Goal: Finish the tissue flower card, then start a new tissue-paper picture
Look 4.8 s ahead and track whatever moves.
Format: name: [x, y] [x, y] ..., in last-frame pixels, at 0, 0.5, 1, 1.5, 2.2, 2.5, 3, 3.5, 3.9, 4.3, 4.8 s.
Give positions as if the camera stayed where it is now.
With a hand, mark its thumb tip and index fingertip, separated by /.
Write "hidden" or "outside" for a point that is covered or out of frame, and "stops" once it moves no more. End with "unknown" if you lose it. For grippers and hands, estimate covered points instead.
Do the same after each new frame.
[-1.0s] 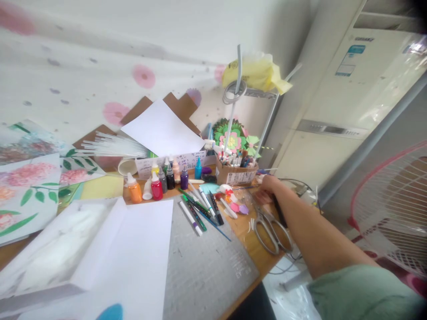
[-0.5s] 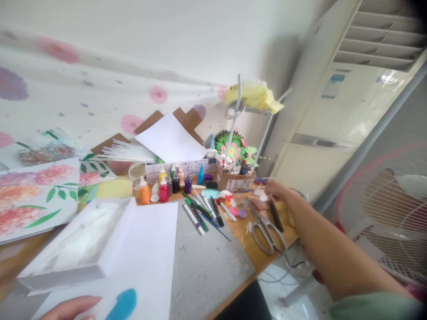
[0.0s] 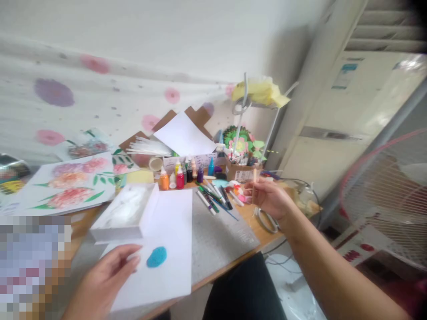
wooden stick tool: [254, 185] [197, 236] [183, 264] [179, 275] [174, 281] [177, 274] [176, 276] [174, 274] [174, 275] [180, 274] [182, 262]
small white tissue piece: hidden [149, 272] [152, 271] [153, 266] [150, 269] [156, 261] [158, 260] [152, 259] [155, 260] [153, 265] [153, 265]
left hand: [138, 251]/[137, 249] [154, 270]/[153, 267] [145, 281]/[149, 274] [151, 277]/[154, 273] [145, 280]/[151, 276] [158, 264]/[162, 260] [160, 263]/[163, 257] [144, 268]/[153, 259] [147, 275]/[157, 269] [144, 283]/[156, 277] [119, 222]/[122, 220]
right hand: [252, 184]/[250, 185] [192, 237]/[198, 235] [179, 271]/[176, 270] [177, 281]/[171, 280] [175, 283]/[168, 283] [177, 278]/[171, 279] [176, 277]/[170, 278] [173, 279]/[168, 278] [173, 277]/[170, 278] [176, 274]/[172, 277] [180, 264]/[174, 269]

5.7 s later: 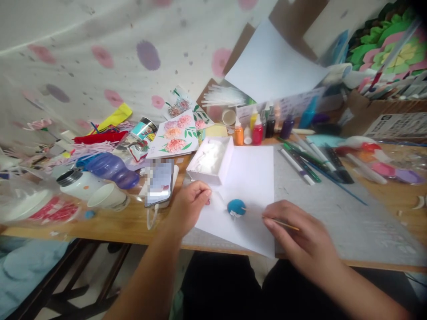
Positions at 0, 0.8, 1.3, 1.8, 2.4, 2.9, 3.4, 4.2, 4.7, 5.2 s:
wooden stick tool: [275, 221] [259, 224] [260, 225] [271, 211] [242, 215] [247, 203] [248, 210] [242, 207] [242, 213] [243, 211]
small white tissue piece: [218, 200] [215, 204] [225, 215] [232, 210] [229, 210] [220, 207] [229, 213] [237, 215] [234, 216] [233, 219]
left hand: [209, 191]/[209, 197] [206, 208]/[206, 209] [220, 217]/[217, 219] [219, 215]/[223, 218] [219, 217]/[223, 220] [219, 201]/[220, 200] [226, 204]/[227, 209] [234, 205]/[232, 205] [226, 211]/[227, 214] [217, 203]/[218, 205]
right hand: [270, 221]/[264, 222] [257, 225]/[245, 220] [260, 226]/[247, 221] [267, 212]/[261, 210] [234, 212]/[237, 219] [244, 202]/[242, 207] [243, 207]/[244, 217] [236, 207]/[236, 214] [235, 213]/[235, 218] [239, 210]/[236, 217]

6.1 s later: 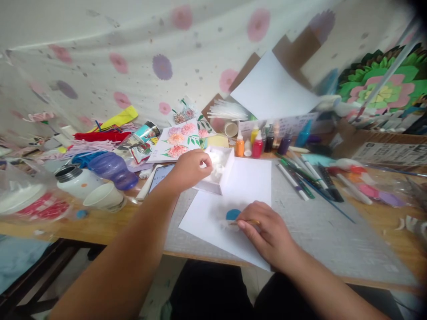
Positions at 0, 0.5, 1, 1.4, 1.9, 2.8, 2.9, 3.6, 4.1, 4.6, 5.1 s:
wooden stick tool: [244, 222] [246, 222] [240, 214] [240, 217] [247, 220] [244, 221] [243, 221] [245, 222] [239, 214] [241, 218] [242, 215]
small white tissue piece: [216, 166] [226, 212] [228, 219] [228, 222] [227, 224] [228, 224] [228, 224] hidden hidden hidden hidden
small white tissue piece: hidden hidden hidden hidden hidden hidden [216, 167] [229, 210] [229, 216] [227, 218] [226, 222]
left hand: [210, 170]/[211, 173] [216, 212]/[220, 215] [224, 222]/[226, 226] [221, 221]/[223, 222] [215, 222]/[223, 223] [213, 173]/[214, 174] [210, 170]/[212, 173] [223, 212]/[226, 214] [224, 221]/[221, 223] [221, 213]/[233, 208] [217, 216]/[224, 219]
right hand: [240, 221]/[238, 228] [241, 222]/[240, 228] [238, 213]/[236, 217] [234, 216]/[235, 222] [243, 218]/[236, 221] [240, 222]/[232, 224] [240, 222]/[234, 225] [243, 221]/[237, 226] [233, 212]/[233, 218] [234, 216]/[235, 223] [240, 212]/[238, 219]

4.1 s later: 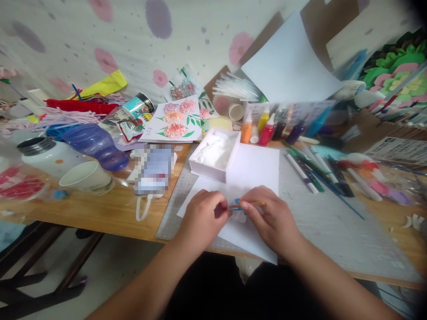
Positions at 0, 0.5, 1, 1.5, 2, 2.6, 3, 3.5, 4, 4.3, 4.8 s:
wooden stick tool: [247, 205] [249, 209] [252, 207] [251, 208] [263, 204] [258, 206] [250, 211] [255, 201] [249, 204] [249, 207] [254, 208]
small white tissue piece: hidden hidden hidden hidden hidden [226, 185] [234, 194] [236, 201] [231, 206] [230, 207] [228, 209]
left hand: [226, 210]/[224, 213] [223, 202]/[237, 197] [219, 205]/[227, 208] [205, 165]/[210, 161] [208, 157]/[213, 160] [218, 182]/[220, 184] [224, 195]/[230, 196] [224, 204]/[228, 207] [221, 206]/[226, 208] [223, 202]/[236, 190] [219, 198]/[229, 196]
right hand: [241, 203]/[240, 209] [242, 207]/[241, 214] [249, 203]/[246, 210] [243, 208]/[239, 211] [264, 202]/[258, 208] [254, 202]/[251, 212] [245, 211]/[241, 214] [252, 199]/[249, 203] [243, 202]/[242, 208] [243, 204]/[242, 211] [249, 204]/[246, 210]

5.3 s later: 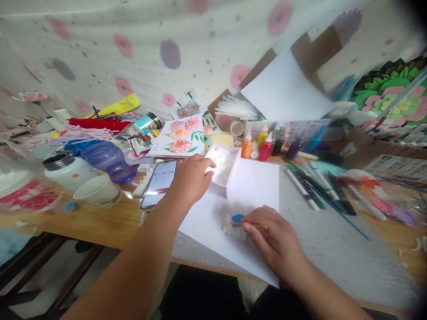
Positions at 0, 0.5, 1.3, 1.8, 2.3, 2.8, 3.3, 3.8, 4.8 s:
wooden stick tool: [250, 225] [251, 226] [251, 228] [251, 229] [251, 230] [259, 222] [250, 218] [236, 208] [239, 199]
small white tissue piece: hidden hidden [219, 205] [216, 206] [214, 206] [238, 213] [235, 220] [230, 224] [230, 220]
left hand: [209, 172]/[214, 169] [215, 160]/[218, 164] [212, 212]/[216, 208] [212, 203]/[209, 202] [207, 204]/[212, 206] [228, 219]/[231, 223] [224, 222]/[227, 228] [219, 220]/[227, 222] [202, 209]/[215, 205]
right hand: [245, 225]/[241, 229] [246, 225]/[241, 230] [245, 228]/[241, 231] [246, 229]/[242, 232] [245, 231]/[241, 234] [253, 221]/[250, 225] [244, 217]/[243, 221] [231, 205]/[236, 216] [232, 195]/[240, 206]

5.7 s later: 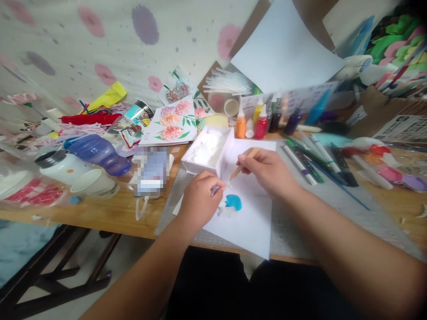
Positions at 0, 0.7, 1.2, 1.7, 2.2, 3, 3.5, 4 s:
wooden stick tool: [242, 165] [232, 176] [227, 176] [238, 169] [236, 174] [234, 176] [232, 173] [240, 168]
small white tissue piece: [228, 188] [225, 196] [222, 199] [222, 199] [222, 199] [222, 199] hidden hidden
small white tissue piece: hidden hidden hidden hidden hidden [203, 188] [231, 191] [229, 190]
left hand: [219, 188]/[226, 189] [216, 194]/[222, 197] [199, 191]/[203, 187] [202, 191]/[201, 195] [204, 186]/[205, 182] [196, 185]/[196, 187] [226, 189]/[228, 190] [223, 187]/[226, 190]
right hand: [237, 156]/[244, 167] [226, 168]/[235, 179] [221, 172]/[227, 182] [233, 157]/[236, 169] [229, 167]/[234, 177] [227, 169]/[233, 178] [224, 173]/[232, 182] [235, 161]/[240, 171]

